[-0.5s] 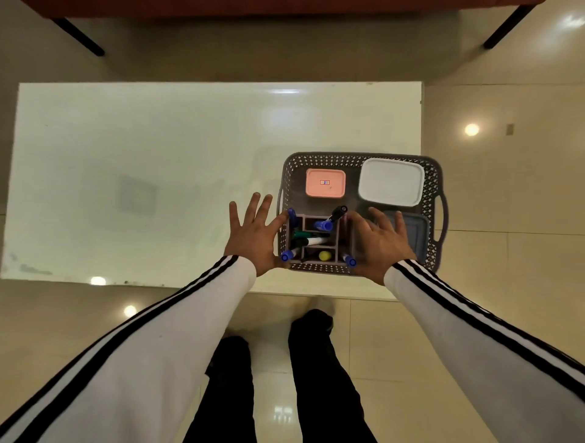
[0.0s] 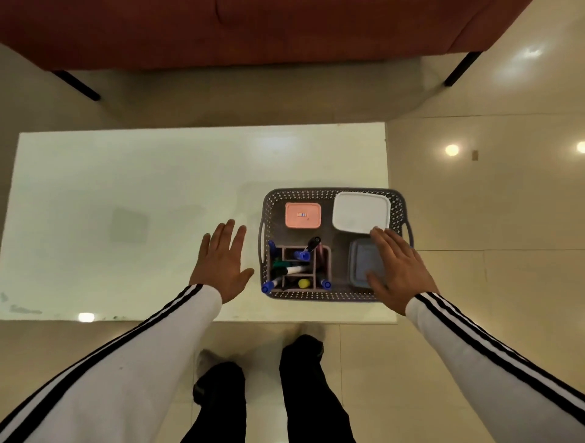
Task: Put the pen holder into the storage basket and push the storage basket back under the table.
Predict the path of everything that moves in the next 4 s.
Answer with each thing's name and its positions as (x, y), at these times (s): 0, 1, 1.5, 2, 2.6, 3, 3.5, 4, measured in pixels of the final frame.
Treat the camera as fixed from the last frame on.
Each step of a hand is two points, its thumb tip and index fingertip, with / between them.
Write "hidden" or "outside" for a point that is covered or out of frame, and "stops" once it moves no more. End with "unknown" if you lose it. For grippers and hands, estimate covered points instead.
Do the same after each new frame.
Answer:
gray perforated storage basket: (335, 245) (305, 262) (135, 368) outside (139, 327) (153, 291) (154, 289) (140, 302)
pink pen holder with markers: (300, 269) (267, 289) (86, 407) outside (112, 343) (130, 304) (131, 300) (122, 311)
left hand: (252, 265)/(240, 224) (229, 269)/(216, 238) (64, 386)/(62, 357) outside (99, 340)/(85, 317) (108, 300)/(97, 281) (101, 334)/(88, 325) (134, 349)/(125, 332)
right hand: (370, 270)/(376, 229) (383, 270)/(389, 235) (221, 356)/(218, 324) (134, 435)/(128, 399) (178, 326)/(182, 306) (192, 297)/(191, 279) (188, 295)/(190, 279) (166, 351)/(163, 331)

